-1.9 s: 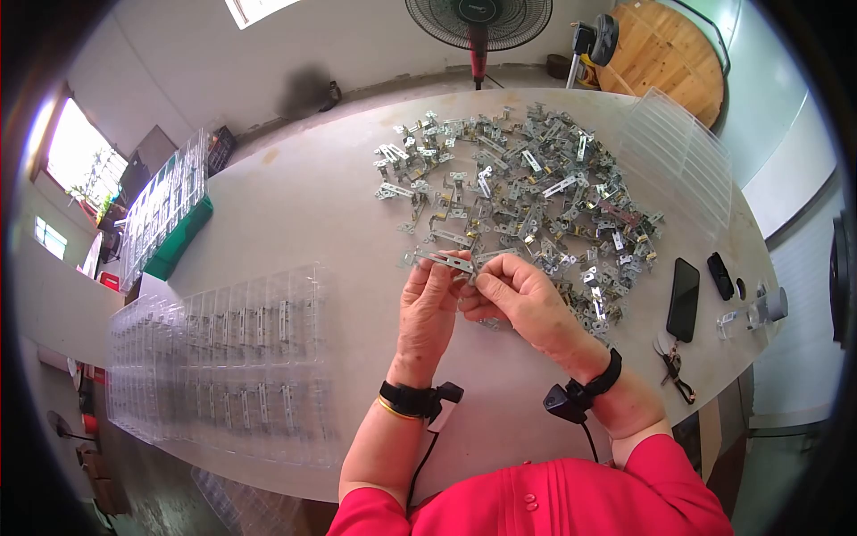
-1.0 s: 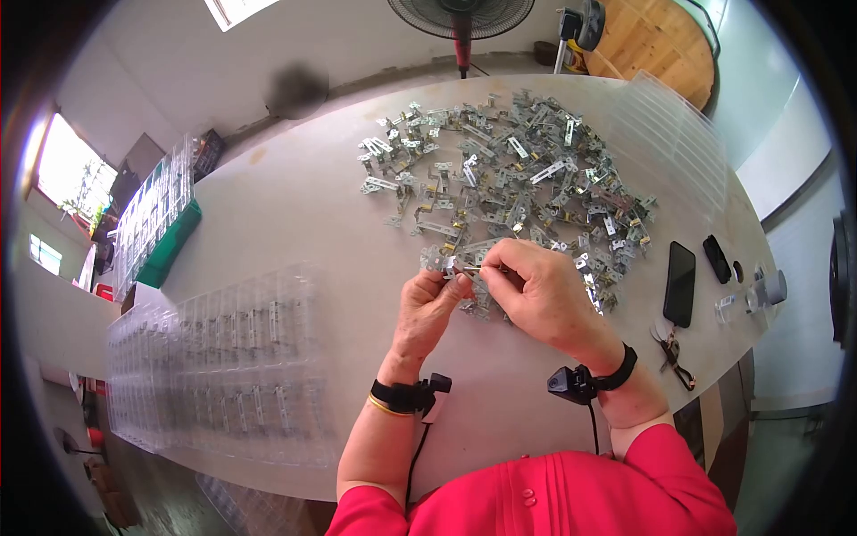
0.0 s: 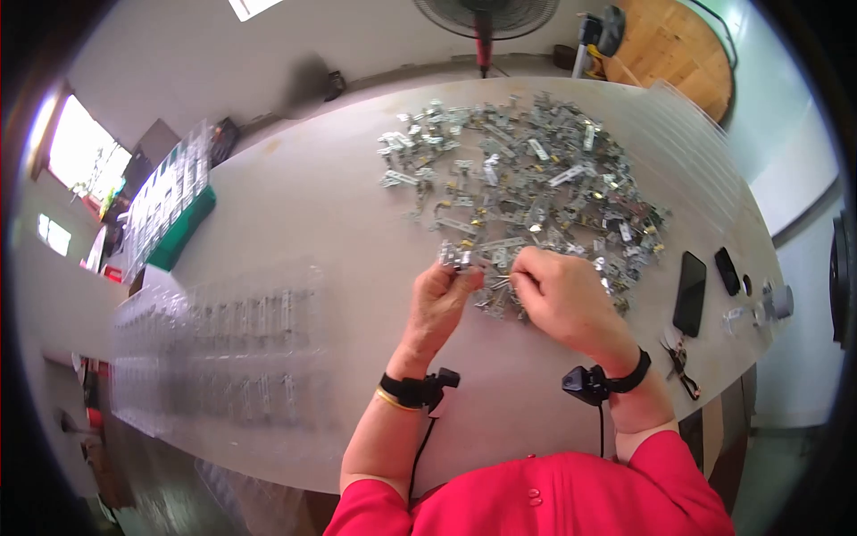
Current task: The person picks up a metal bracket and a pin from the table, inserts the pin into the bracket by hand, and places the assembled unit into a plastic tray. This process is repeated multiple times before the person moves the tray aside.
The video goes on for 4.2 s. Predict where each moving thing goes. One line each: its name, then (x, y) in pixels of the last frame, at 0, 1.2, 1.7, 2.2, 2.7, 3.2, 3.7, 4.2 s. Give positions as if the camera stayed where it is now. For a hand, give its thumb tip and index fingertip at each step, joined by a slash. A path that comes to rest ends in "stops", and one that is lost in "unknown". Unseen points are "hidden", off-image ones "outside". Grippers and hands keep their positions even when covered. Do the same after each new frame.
metal bracket: (459, 257) (497, 275) (496, 256) (468, 260) (326, 355) (314, 385) (317, 390) (317, 400)
thin metal pin: (503, 279) hidden hidden (516, 251) (462, 386) (464, 385) (465, 385) (470, 400)
left hand: (477, 271)/(482, 265) (495, 278)/(503, 275) (516, 283)/(500, 273) (478, 269)/(463, 267) (336, 372)/(327, 364) (312, 410)/(305, 409) (316, 412)/(307, 409) (450, 374)/(434, 355)
right hand: (521, 274)/(528, 274) (507, 271)/(507, 271) (509, 255)/(510, 255) (530, 260)/(528, 264) (473, 379)/(476, 386) unknown

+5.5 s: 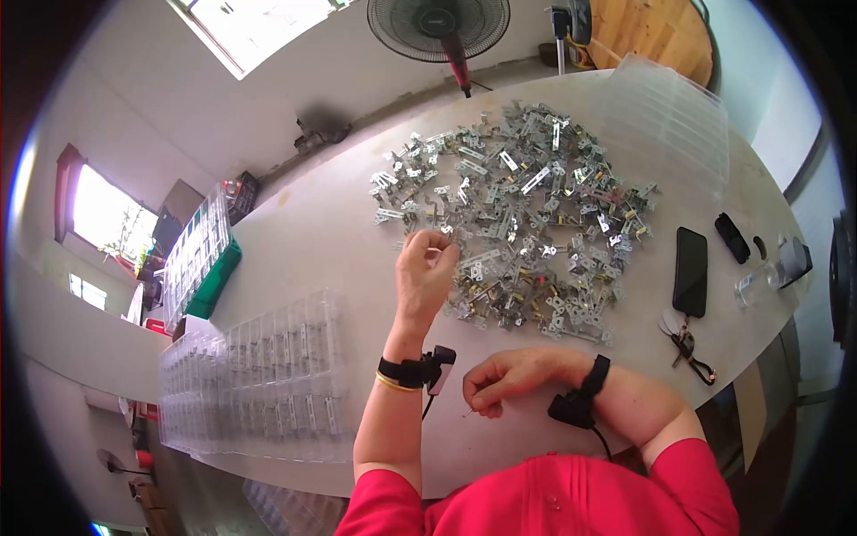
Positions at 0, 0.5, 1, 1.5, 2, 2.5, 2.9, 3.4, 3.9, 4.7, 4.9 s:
thin metal pin: (467, 414) (461, 435) (451, 387) (437, 324) (421, 247) (425, 254) (418, 275) (419, 279) (420, 282) stops
metal bracket: (437, 244) (441, 269) (440, 277) (432, 297) (430, 295) (425, 296) (418, 304) (415, 310) (417, 309) (428, 309) (427, 310)
left hand: (449, 246)/(447, 249) (427, 252)/(429, 253) (430, 270)/(432, 271) (428, 292)/(423, 291) (425, 290)/(421, 266) (408, 282)/(423, 263) (406, 284)/(430, 264) (407, 283)/(428, 270) (411, 282)/(428, 271) (425, 285)/(443, 277) (429, 285)/(446, 279)
right hand: (475, 407)/(481, 411) (468, 425)/(468, 430) (462, 454)/(466, 460) (462, 438)/(460, 441) (436, 253)/(436, 256) (441, 257)/(442, 253) (435, 277)/(434, 274) (435, 280)/(435, 278) (436, 283)/(438, 280) stops

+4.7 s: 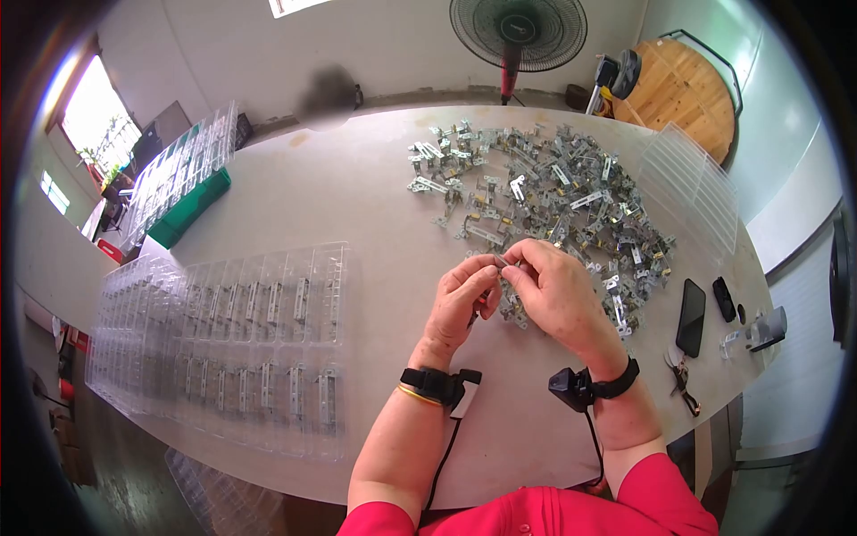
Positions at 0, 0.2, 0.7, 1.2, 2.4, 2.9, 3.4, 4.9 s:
metal bracket: (482, 292) (483, 294) (491, 307) (466, 284) (490, 285) (478, 289) (480, 285) (493, 266)
left hand: (491, 265)/(505, 263) (496, 266)/(509, 266) (510, 279)/(522, 282) (455, 256)/(480, 251) (502, 268)/(513, 255) (485, 261)/(500, 246) (456, 248)/(509, 249) (479, 256)/(488, 253)

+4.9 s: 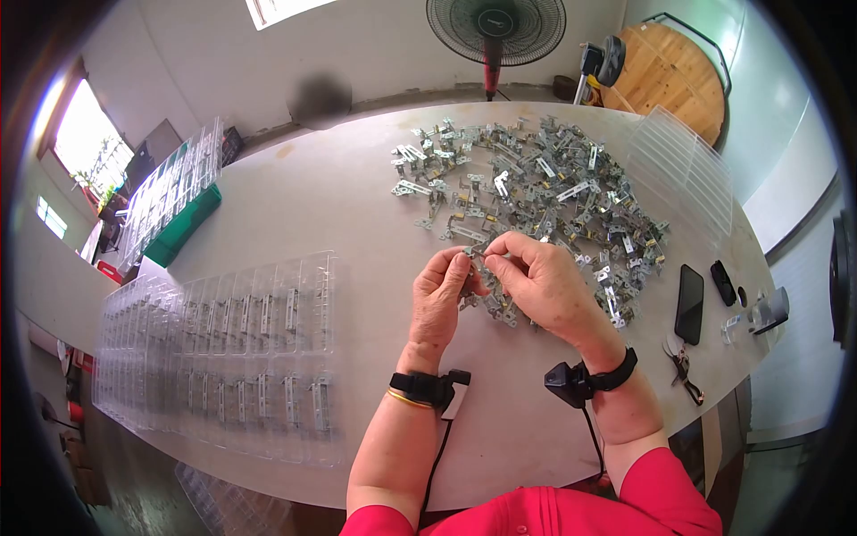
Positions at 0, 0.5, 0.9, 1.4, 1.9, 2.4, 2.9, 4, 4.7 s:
thin metal pin: hidden hidden hidden (495, 224) (483, 245) (489, 250) (490, 257) hidden hidden
metal bracket: (474, 265) (479, 269) (480, 272) (471, 272) (464, 268) (466, 271) (472, 274) (505, 267) (496, 253)
left hand: (461, 256)/(471, 252) (471, 262)/(475, 252) (483, 267)/(485, 258) (464, 260)/(476, 254) (448, 256)/(466, 249) (452, 258)/(466, 251) (465, 262)/(474, 255) (498, 276)/(495, 262) (459, 256)/(477, 248)
right hand: (494, 260)/(494, 260) (498, 261)/(500, 248) (498, 264)/(499, 262) (509, 234)/(510, 234) (501, 250)/(502, 248) (505, 251)/(509, 251) (507, 255)/(513, 255) (512, 241)/(511, 242) (524, 227)/(522, 237)

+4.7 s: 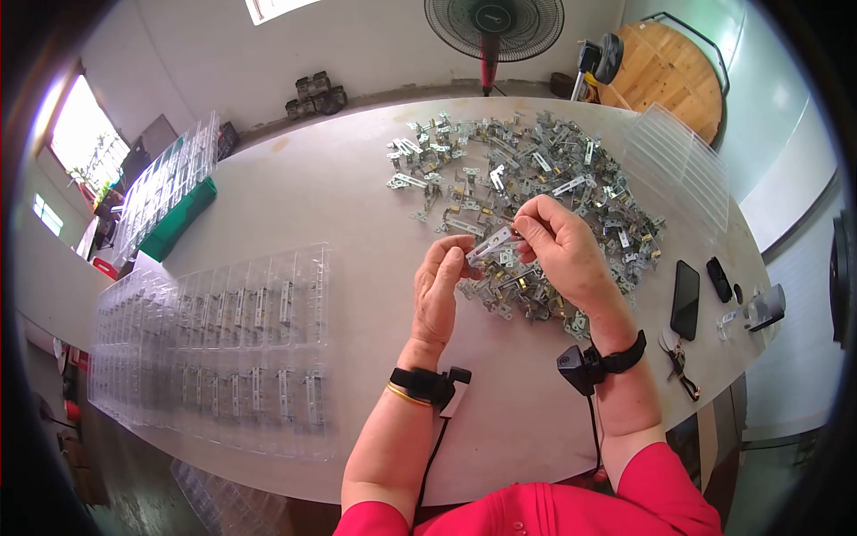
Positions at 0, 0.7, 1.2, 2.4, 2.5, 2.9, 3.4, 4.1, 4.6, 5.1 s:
metal bracket: (491, 245) (459, 229) (449, 243) (477, 255) (476, 253) (487, 261) (485, 260) (503, 261) (466, 236) (431, 209)
left hand: (454, 248)/(472, 240) (442, 248)/(457, 234) (430, 245)/(432, 232) (470, 262)/(462, 246) (469, 261)/(460, 247) (475, 267)/(474, 252) (479, 263)/(479, 253) (513, 269)/(499, 257) (470, 246)/(465, 242) (437, 211)/(431, 216)
right hand: (521, 219)/(518, 228) (500, 226)/(499, 233) (470, 257)/(473, 262) (495, 249)/(502, 251) (493, 258)/(500, 259) (496, 238)/(497, 242) (489, 239)/(487, 246) (504, 240)/(505, 243) (517, 345)/(517, 353) (512, 384)/(511, 389)

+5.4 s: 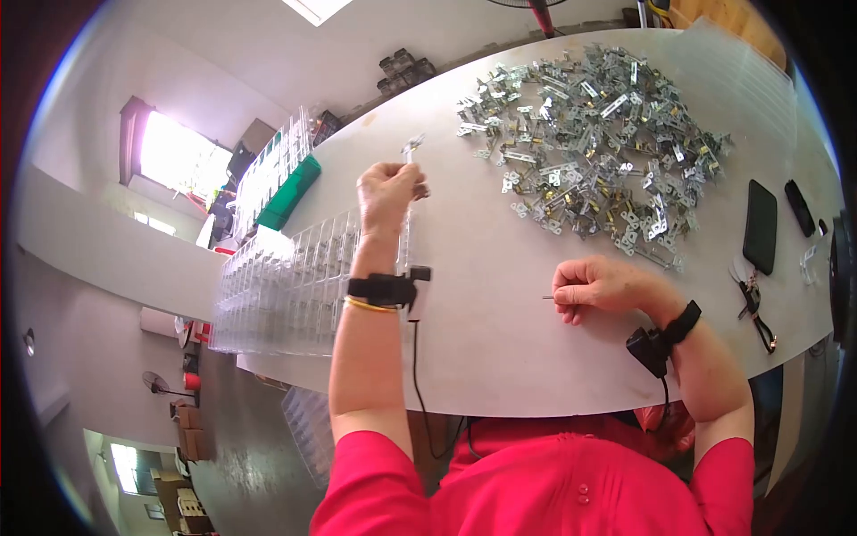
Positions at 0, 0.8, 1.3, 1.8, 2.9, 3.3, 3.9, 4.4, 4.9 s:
thin metal pin: (549, 297) (549, 298) (549, 299) (552, 291) (568, 269) (568, 269) (547, 272) (540, 280) (529, 265)
metal bracket: (412, 161) (392, 236) (392, 241) (397, 232) stops
clear plastic tray: (309, 429) (309, 429) (309, 429) (309, 429) (323, 422) (319, 423) (324, 425) (242, 443) (239, 331)
left hand: (414, 164)/(414, 168) (383, 232)/(378, 235) (397, 232)/(388, 237) (290, 268)/(288, 278) (333, 441)/(329, 442) (322, 449)/(318, 451) (332, 443)/(331, 447) (271, 471)/(274, 474) (230, 363)/(229, 356)
right hand: (557, 295)/(560, 302) (559, 297)/(561, 302) (559, 296)/(561, 303) (560, 288)/(563, 295) (566, 268)/(575, 274) (565, 265)/(575, 271) (550, 266)/(557, 275) (545, 276)/(553, 283) (534, 269)/(537, 277)

